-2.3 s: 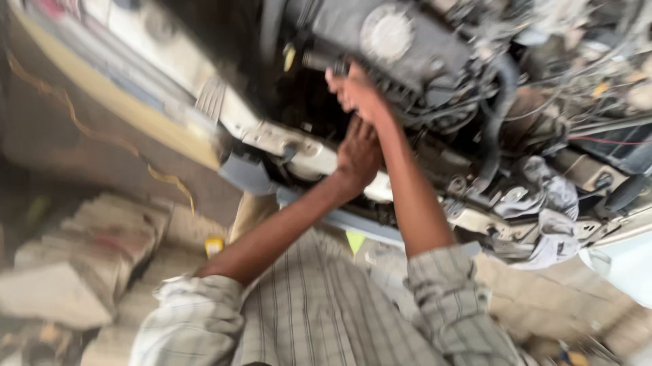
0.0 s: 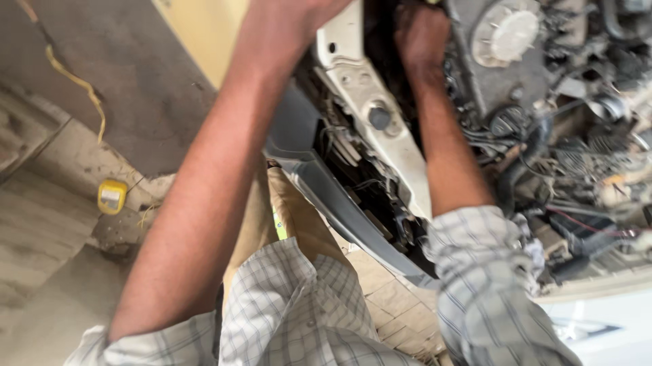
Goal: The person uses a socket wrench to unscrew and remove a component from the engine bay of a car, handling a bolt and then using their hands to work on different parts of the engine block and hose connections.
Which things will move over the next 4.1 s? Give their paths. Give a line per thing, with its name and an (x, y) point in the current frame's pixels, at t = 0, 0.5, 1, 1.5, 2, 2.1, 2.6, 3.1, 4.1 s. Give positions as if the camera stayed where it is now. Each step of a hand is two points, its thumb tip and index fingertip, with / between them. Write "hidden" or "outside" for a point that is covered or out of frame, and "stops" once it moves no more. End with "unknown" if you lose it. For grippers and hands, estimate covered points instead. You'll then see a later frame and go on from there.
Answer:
right hand: (405, 7)/(405, 16) (414, 31)/(416, 32) (396, 41)/(396, 39) (394, 97)/(386, 77) (519, 143)/(543, 140) (511, 140)/(537, 133) (488, 135)/(487, 152) (493, 121)/(482, 124) (463, 175)/(453, 166)

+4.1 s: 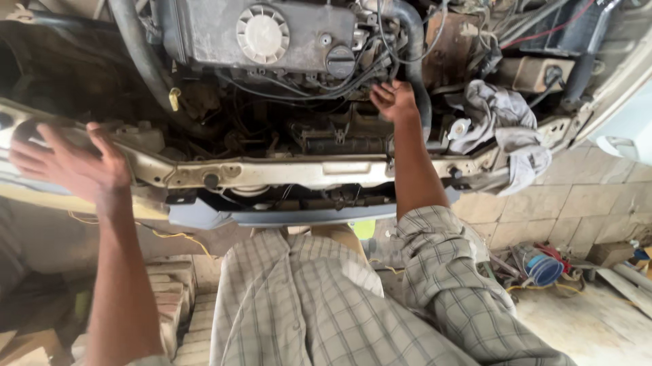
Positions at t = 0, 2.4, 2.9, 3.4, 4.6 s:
metal socket: hidden (384, 79) (357, 148) (319, 132) (328, 141)
right hand: (397, 82)/(384, 84) (397, 48)/(387, 66) (361, 138)/(354, 159) (320, 152)/(317, 135) (330, 123)/(329, 138)

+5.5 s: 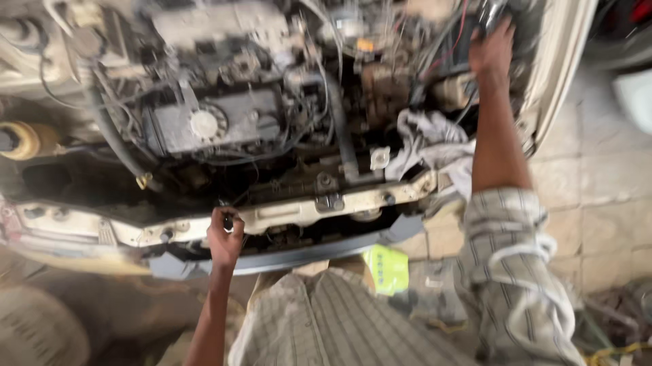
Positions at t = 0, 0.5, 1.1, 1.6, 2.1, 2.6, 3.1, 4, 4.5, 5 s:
ratchet wrench with black handle: (490, 24) (514, 68) (282, 249) (266, 250) (270, 248) (255, 228) (275, 243) (276, 235) (281, 222) (270, 245)
metal socket: (228, 221) (226, 218) (233, 208) (227, 213) (230, 211) (234, 211) (228, 214) (232, 200) stops
left hand: (236, 215)/(232, 211) (240, 217)/(229, 216) (227, 199)/(236, 203) (222, 205)/(224, 213) (221, 200)/(222, 210) (233, 198)/(235, 204) (219, 221)/(220, 215) (223, 197)/(228, 197) (225, 210)/(226, 201) (233, 190)/(232, 195)
right hand: (478, 29)/(512, 13) (499, 65)/(533, 56) (258, 213)/(256, 203) (232, 212)/(245, 210) (229, 216)/(259, 194) (223, 225)/(241, 204) (242, 195)/(248, 195) (238, 191)/(256, 185) (252, 181)/(253, 186) (237, 204)/(257, 188)

